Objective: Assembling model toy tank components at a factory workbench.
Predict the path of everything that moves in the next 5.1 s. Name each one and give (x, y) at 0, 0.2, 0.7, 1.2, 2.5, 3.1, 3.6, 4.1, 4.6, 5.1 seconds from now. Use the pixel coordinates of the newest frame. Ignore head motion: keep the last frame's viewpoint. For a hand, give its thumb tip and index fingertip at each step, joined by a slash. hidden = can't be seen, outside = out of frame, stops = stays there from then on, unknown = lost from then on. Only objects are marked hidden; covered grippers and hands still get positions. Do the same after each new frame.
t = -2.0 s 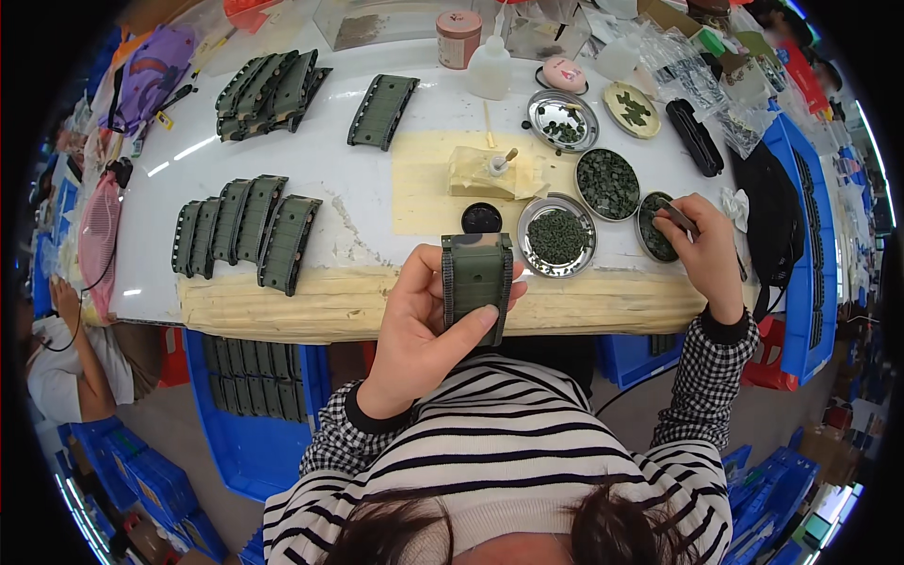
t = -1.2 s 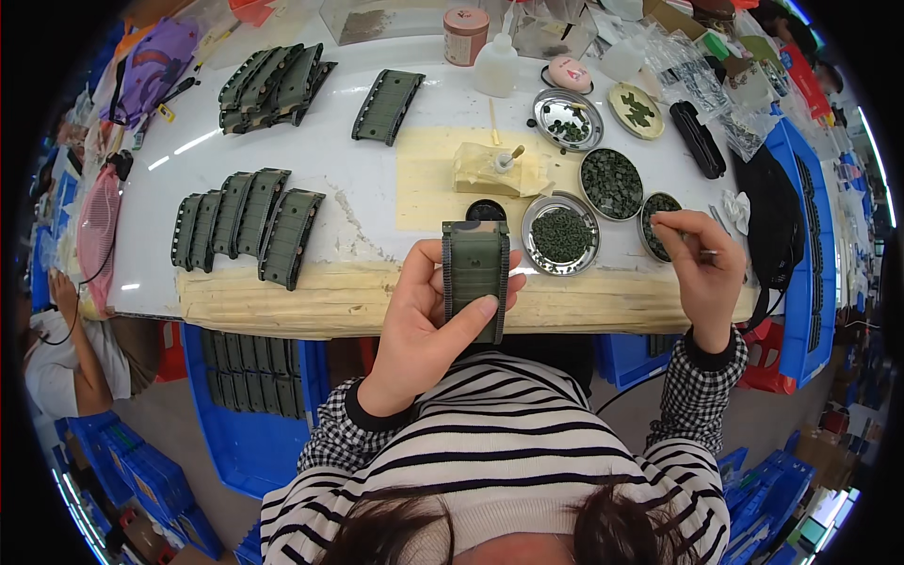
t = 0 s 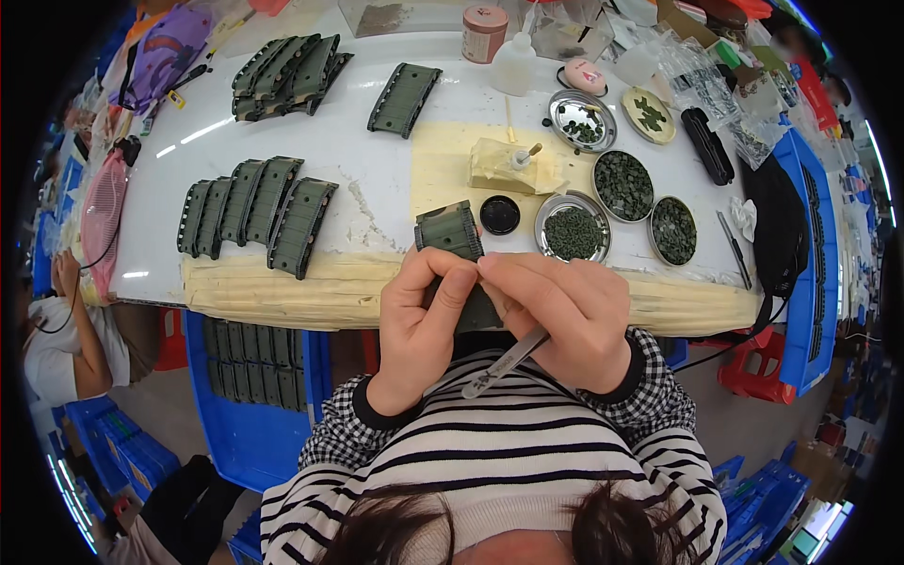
green camouflage toy tank hull: (453, 251) (456, 252) (488, 284) (499, 291) (510, 283) (506, 289) (497, 291) (486, 279) (476, 291) (460, 284)
metal tweezers: (508, 360) (508, 353) (529, 336) (527, 344) (536, 345) (565, 348) (565, 352) (583, 326) (560, 337) (610, 182)
left hand: (463, 272)/(470, 280) (461, 273)/(471, 282) (498, 297)/(481, 220) (504, 301)/(496, 217) (505, 299)/(507, 217) (502, 299)/(498, 223) (507, 299)/(498, 220) (493, 299)/(491, 243) (419, 254)/(495, 249) (392, 230)/(487, 232)
right hand: (513, 296)/(496, 259) (512, 298)/(499, 269) (528, 278)/(522, 249) (539, 286)/(528, 248) (544, 284)/(527, 250) (523, 282)/(518, 256) (519, 287)/(512, 258) (529, 275)/(532, 241) (516, 279)/(513, 250) (582, 170)/(571, 137)

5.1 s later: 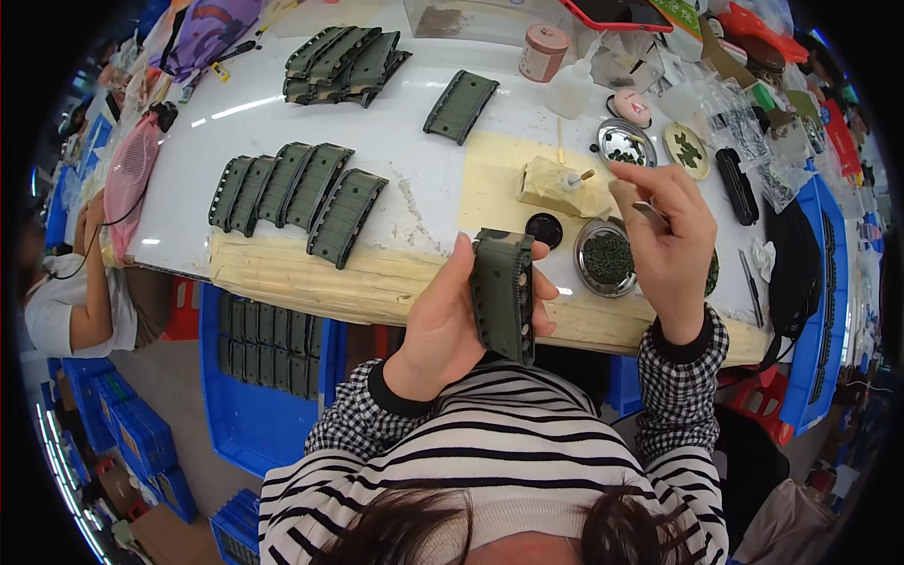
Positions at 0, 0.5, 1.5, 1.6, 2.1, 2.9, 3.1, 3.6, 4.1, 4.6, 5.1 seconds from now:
green camouflage toy tank hull: (503, 294) (510, 293) (506, 294) (508, 277) (503, 273) (510, 264) (515, 265) (508, 276) (448, 266) (394, 213) hidden
metal tweezers: (651, 215) (704, 262) (672, 232) (641, 215) (659, 273) (669, 239) (607, 210) (566, 349) (650, 326) (659, 320) (676, 338)
thin glue applicator needle: (585, 175) (614, 189) (592, 187) (595, 172) (574, 225) (589, 195) (584, 170) stops
left hand: (443, 233)/(534, 248) (484, 233)/(543, 246) (473, 238)/(542, 238) (469, 234)/(531, 223) (524, 292)/(493, 208) (516, 288)/(499, 218) (488, 281)/(514, 238) (489, 286)/(519, 244) (477, 277)/(455, 209) (409, 232)/(383, 196) (482, 149)/(438, 130)
right hand: (627, 200)/(622, 168) (643, 191)/(641, 181) (610, 183)/(607, 179) (610, 177)/(617, 172) (586, 215)/(582, 204) (612, 184)/(604, 179) (594, 176)/(601, 168) (534, 283)/(526, 245) (575, 265)/(595, 206) (611, 261)/(619, 228) (622, 298)/(633, 258)

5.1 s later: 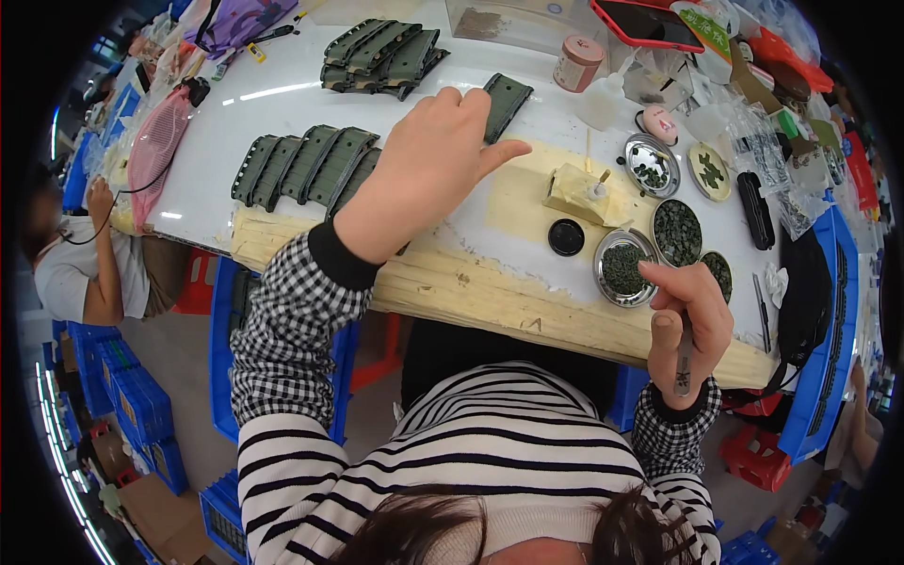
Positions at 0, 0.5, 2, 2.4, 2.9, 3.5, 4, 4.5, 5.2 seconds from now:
green camouflage toy tank hull: (501, 107) (475, 156) (525, 287) (560, 305) (555, 309) (555, 306) (488, 266) (471, 265) (484, 261)
metal tweezers: (685, 350) (730, 348) (677, 259) (663, 311) (658, 280) (653, 278) (650, 265) (636, 258) (641, 308)
left hand: (511, 150)/(471, 127) (467, 193)/(444, 107) (522, 270)/(543, 261) (548, 263)/(573, 290) (539, 260)/(554, 303) (541, 261)/(558, 302) (495, 268)/(490, 207) (470, 255)/(489, 220) (470, 247)/(496, 221)
right hand: (637, 306)/(650, 268) (730, 308)/(681, 277) (646, 246)/(638, 241) (614, 297)/(599, 286) (636, 270)/(598, 270) (630, 268)/(593, 270) (620, 245)/(603, 241) (597, 245)/(589, 237) (597, 302)/(578, 287)

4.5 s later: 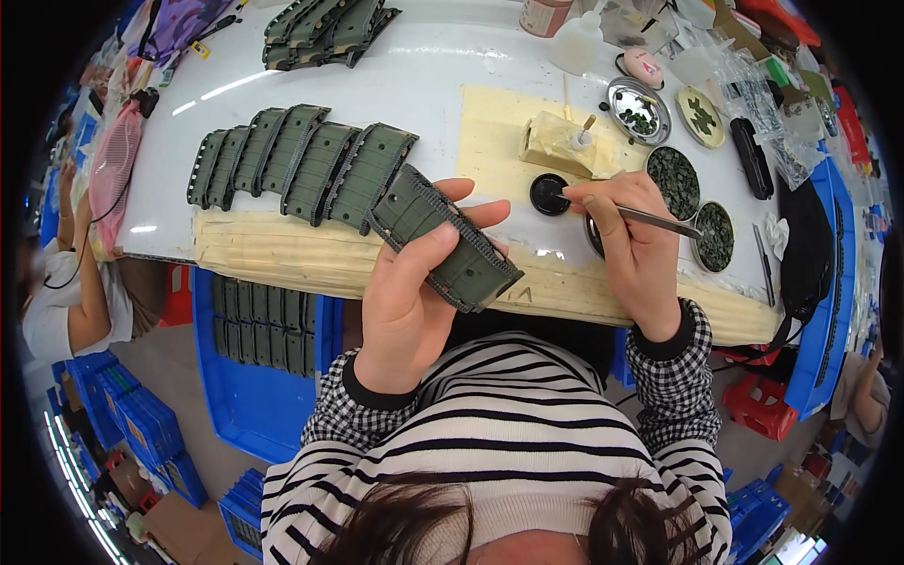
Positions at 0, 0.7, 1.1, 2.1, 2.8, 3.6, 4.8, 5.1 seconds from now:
green camouflage toy tank hull: (444, 239) (459, 232) (459, 233) (458, 231) (469, 235) (472, 238) (468, 240) (448, 233)
metal tweezers: (633, 213) (647, 274) (644, 276) (634, 287) (631, 319) (618, 328) (623, 329) (686, 230)
right hand: (587, 202)/(577, 192) (595, 270)/(571, 253) (585, 270)/(565, 252) (579, 273)/(564, 258) (574, 309)/(569, 269) (579, 308)/(572, 267) (598, 312)/(576, 272) (653, 206)/(642, 203)

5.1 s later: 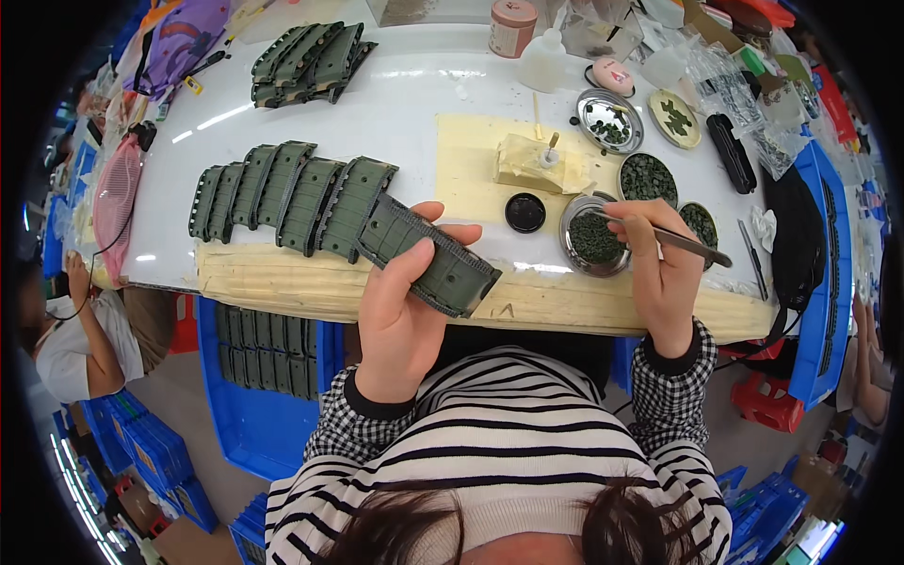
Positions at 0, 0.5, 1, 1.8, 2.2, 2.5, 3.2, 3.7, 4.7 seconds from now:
green camouflage toy tank hull: (428, 257) (464, 254) (481, 266) (504, 264) (502, 274) (502, 274) (484, 260) (440, 259) (448, 246)
metal tweezers: (661, 234) (654, 222) (648, 216) (621, 285) (628, 270) (631, 272) (632, 233) (603, 228) (595, 310)
left hand: (416, 246)/(432, 206) (468, 251)/(443, 188) (461, 245)/(483, 250) (509, 256)/(527, 253) (500, 268)/(523, 264) (503, 269)/(521, 265) (488, 260)/(478, 202) (438, 251)/(428, 198) (428, 234)/(452, 205)
right hand: (625, 215)/(615, 212) (618, 210)/(611, 206) (620, 204)/(609, 199) (561, 271)/(551, 255) (591, 259)/(555, 252) (588, 264)/(553, 256) (615, 218)/(569, 220) (563, 214)/(549, 210) (547, 304)/(527, 288)

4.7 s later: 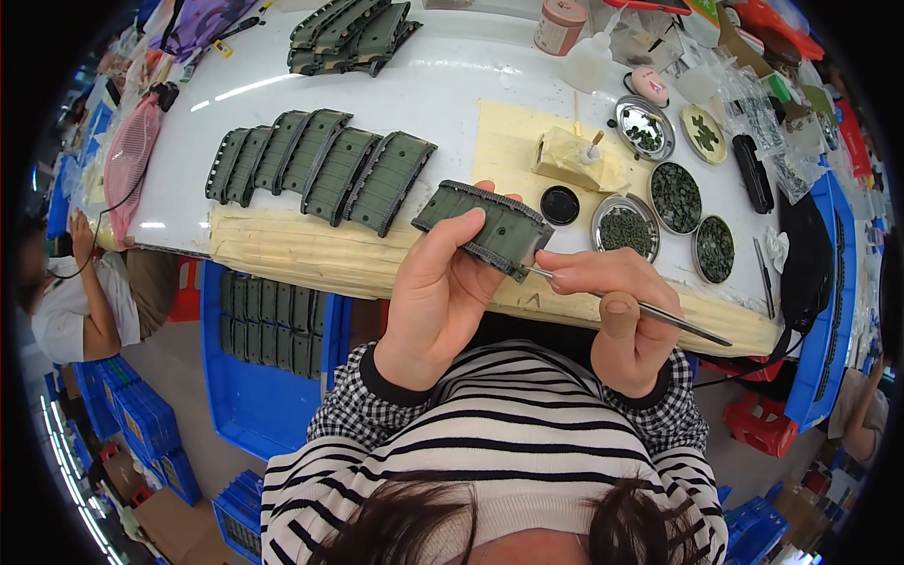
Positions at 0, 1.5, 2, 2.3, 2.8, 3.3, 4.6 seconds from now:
green camouflage toy tank hull: (483, 229) (492, 233) (494, 226) (493, 227) (492, 225) (487, 225) (513, 185)
metal tweezers: (630, 304) (635, 319) (636, 318) (632, 317) (627, 327) (635, 326) (669, 292)
left hand: (466, 214)/(489, 190) (470, 215)/(496, 185) (476, 208)/(495, 179) (476, 210)/(495, 180) (475, 211)/(492, 179) (477, 211)/(488, 177) (441, 165)/(537, 186)
right hand: (585, 294)/(565, 276) (609, 317)/(579, 286) (598, 313)/(573, 281) (594, 310)/(572, 281) (574, 318)/(564, 286) (568, 323)/(563, 283) (635, 277)/(620, 243)

